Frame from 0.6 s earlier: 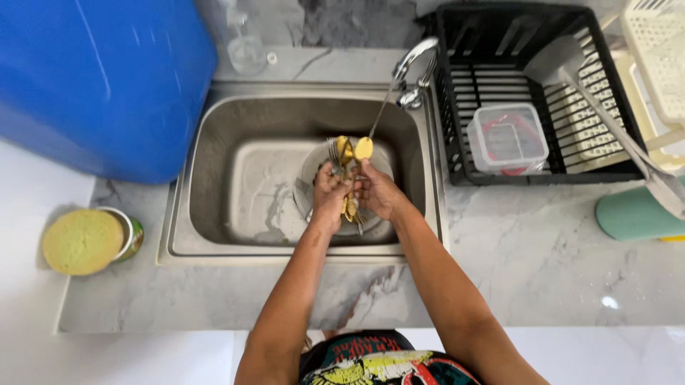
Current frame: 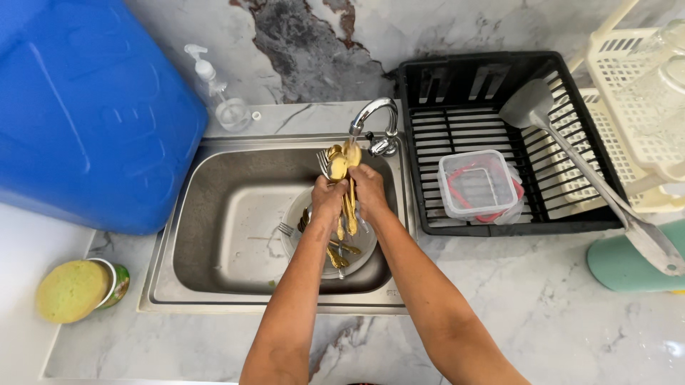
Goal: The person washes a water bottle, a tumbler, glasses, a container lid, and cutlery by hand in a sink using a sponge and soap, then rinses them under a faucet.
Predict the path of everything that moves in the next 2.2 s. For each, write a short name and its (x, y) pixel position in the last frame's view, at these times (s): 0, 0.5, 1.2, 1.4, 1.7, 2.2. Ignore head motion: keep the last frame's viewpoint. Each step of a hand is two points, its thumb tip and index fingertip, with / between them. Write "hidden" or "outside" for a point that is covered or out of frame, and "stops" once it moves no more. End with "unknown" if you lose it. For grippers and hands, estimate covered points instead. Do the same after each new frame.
right hand: (348, 167)/(347, 171) (337, 176)/(349, 180) (359, 163)/(357, 176) (349, 170)/(352, 174) (337, 169)/(344, 173) (341, 179)/(348, 184)

